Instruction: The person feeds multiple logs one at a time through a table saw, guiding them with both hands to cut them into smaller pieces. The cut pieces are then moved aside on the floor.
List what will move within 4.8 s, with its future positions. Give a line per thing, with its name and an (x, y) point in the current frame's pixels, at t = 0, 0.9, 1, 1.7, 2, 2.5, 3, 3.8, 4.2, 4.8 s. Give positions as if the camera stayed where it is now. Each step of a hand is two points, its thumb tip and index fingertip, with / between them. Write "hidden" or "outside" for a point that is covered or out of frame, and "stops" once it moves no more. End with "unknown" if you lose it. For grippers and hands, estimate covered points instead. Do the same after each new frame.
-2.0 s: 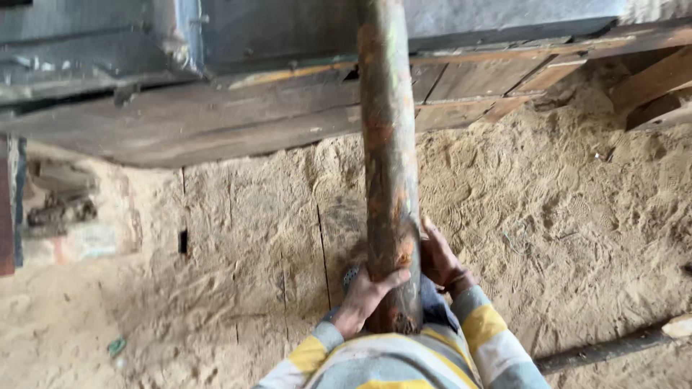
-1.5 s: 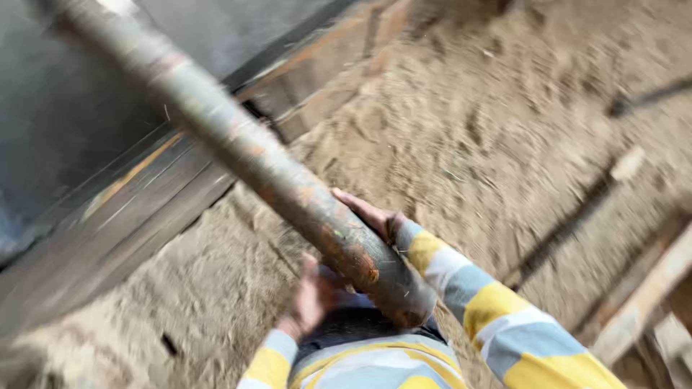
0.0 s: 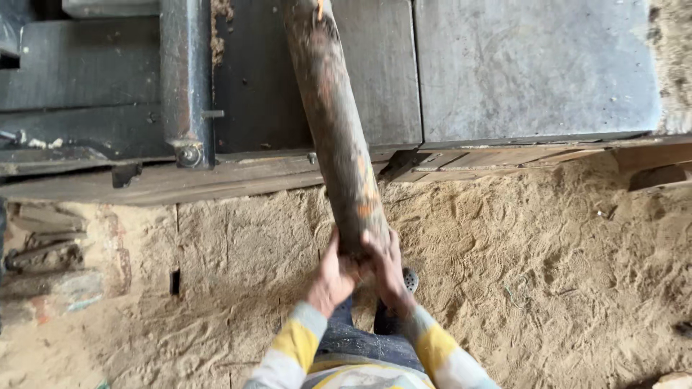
thick curved grey log: hidden hidden hidden outside outside outside outside outside (610, 52) (535, 151)
left hand: (330, 228)/(361, 229) (472, 170)/(479, 181) (513, 196)/(515, 201) outside outside outside (607, 114)/(602, 90) (636, 119)/(576, 100) (573, 191)/(514, 155) (527, 357)/(458, 303)
right hand: (366, 238)/(382, 222) (535, 263)/(521, 261) (577, 264)/(555, 264) outside outside outside outside (643, 52)/(648, 53) (624, 111)/(576, 119) (526, 253)/(487, 255)

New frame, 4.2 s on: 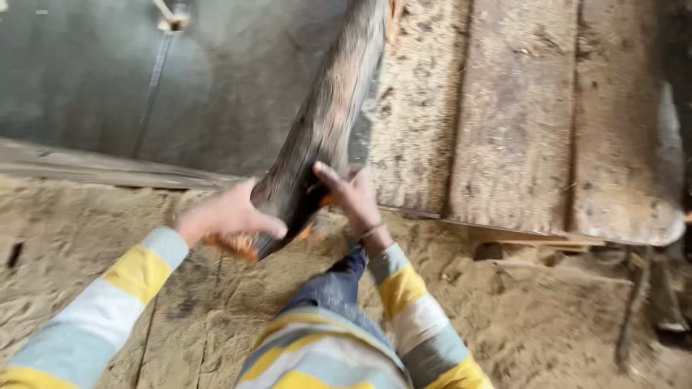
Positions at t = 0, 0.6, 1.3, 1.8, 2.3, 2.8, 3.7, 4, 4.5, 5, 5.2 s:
thick curved grey log: (330, 113) (292, 197) (292, 191) (171, 251) (126, 295) (113, 278) (131, 219) (151, 272) (177, 279) (145, 208) (141, 184)
left hand: (280, 241)/(264, 198) outside/(188, 338) (340, 338)/(351, 313) outside/(161, 376) outside outside (115, 372)/(143, 334) outside outside (85, 370)/(109, 321) (75, 337)/(110, 295)
right hand: (317, 170)/(319, 172) (280, 297)/(264, 294) (350, 234)/(354, 234) (218, 313)/(227, 305) (169, 365)/(177, 363) (162, 340)/(169, 340) (185, 269)/(193, 267) (191, 360)/(187, 374) (222, 379)/(218, 369) (178, 279)/(176, 277) (169, 250)/(172, 252)

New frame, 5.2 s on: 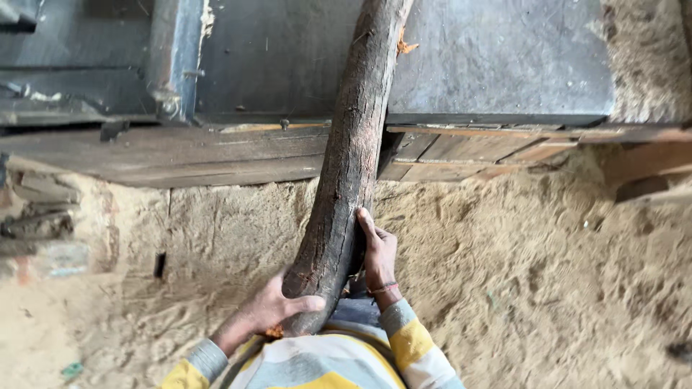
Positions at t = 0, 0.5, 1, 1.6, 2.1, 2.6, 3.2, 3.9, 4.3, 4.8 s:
thick curved grey log: (355, 140) (360, 102) (368, 21) (378, 20) (419, 7) outside outside outside outside outside
left hand: (321, 302)/(314, 264) (337, 245)/(329, 219) (350, 142)/(343, 145) (380, 136)/(385, 136) (444, 109)/(448, 113) (430, 98)/(436, 105) (475, 104)/(422, 53) (470, 46)/outside outside (478, 97)/(471, 78)
right hand: (366, 214)/(355, 219) (381, 167)/(370, 184) (386, 77)/(389, 116) (399, 78)/(433, 65) (438, 122)/(467, 97) (449, 82)/(454, 68) (458, 58)/(470, 49) outside outside (663, 87)/outside

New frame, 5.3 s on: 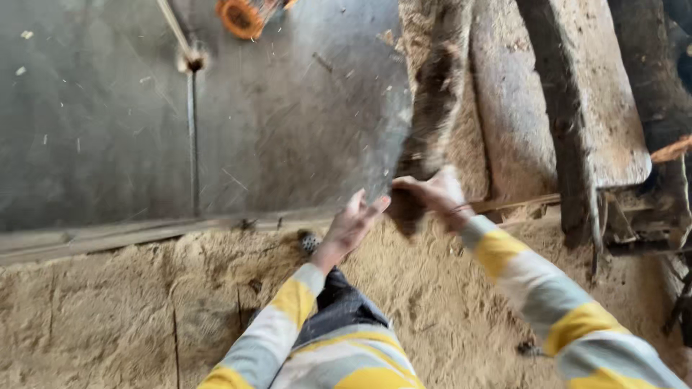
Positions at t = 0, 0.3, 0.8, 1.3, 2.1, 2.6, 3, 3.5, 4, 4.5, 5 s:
rough knotty log with branch stubs: (436, 92) (370, 163) (347, 208) (332, 185) (343, 198) (330, 278) (333, 275) (293, 221) (282, 193) (231, 165) (211, 113)
left hand: (382, 206)/(358, 194) (342, 269)/(302, 225) (289, 321)/(273, 273) (302, 324)/(284, 296) (319, 325)/(301, 289) (329, 314)/(337, 307) (311, 324)/(321, 321) (263, 299)/(283, 299) (268, 293)/(276, 283) (196, 287)/(209, 290) (184, 237)/(205, 234)
right hand: (399, 185)/(412, 180) (370, 238)/(358, 239) (367, 247)/(351, 240) (322, 267)/(335, 256) (313, 255)/(307, 253) (279, 256)/(316, 252) (269, 279)/(279, 254) (271, 258)/(311, 232) (272, 243)/(322, 219) (205, 234)/(277, 215) (201, 186)/(272, 172)

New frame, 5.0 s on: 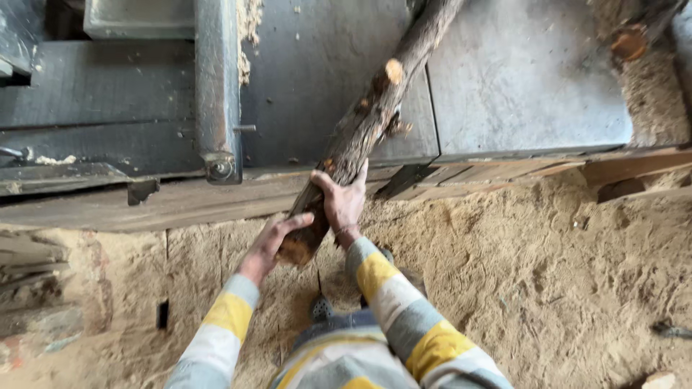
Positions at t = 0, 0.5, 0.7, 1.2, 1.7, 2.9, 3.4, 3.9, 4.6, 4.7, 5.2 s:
rough knotty log with branch stubs: (378, 99) (374, 75) (373, 56) (353, 87) (392, 113) (413, 51) (436, 23) (476, 12) hidden hidden hidden
thin pale branch: hidden hidden hidden hidden hidden outside outside outside outside outside (520, 166)
left hand: (306, 222)/(313, 222) (318, 174)/(319, 185) (335, 143)/(341, 155) (422, 196)/(389, 158) (466, 231)/(419, 192) (459, 149)/(433, 124) (443, 89)/(429, 67) (487, 22)/(451, 5) (501, 165)/(476, 148) (507, 181)/(484, 162) (469, 299)/(446, 249)
right hand: (318, 175)/(372, 164) (326, 129)/(380, 119) (333, 109)/(384, 94) (379, 184)/(403, 135) (443, 218)/(455, 178) (445, 132)/(457, 103) (447, 56)/(455, 49) (647, 91)/(679, 87) (664, 108)/(625, 104) (586, 163)/(570, 164) (449, 252)/(439, 260)

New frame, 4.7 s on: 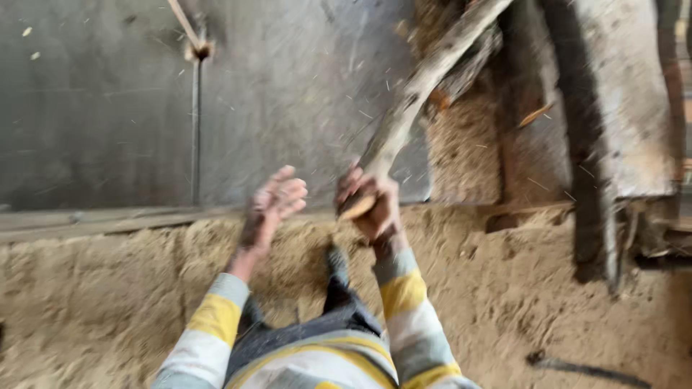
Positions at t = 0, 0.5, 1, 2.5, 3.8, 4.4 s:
thin pale branch: (416, 92) (228, 187) (151, 151) (125, 92) hidden hidden
gnarled forked log with orange cut end: (467, 70) (467, 70) (467, 70) (467, 70) (461, 49) (415, 122)
left hand: (292, 194)/(290, 171) (246, 318)/(223, 265) (194, 286)/(157, 242) (173, 173)/(146, 140) (303, 204)/(261, 156) (364, 192)/(377, 152)
right hand: (365, 178)/(355, 178) (258, 264)/(248, 272) (202, 244)/(192, 247) (183, 159)/(171, 181) (443, 60)/(455, 73) (406, 193)/(379, 179)

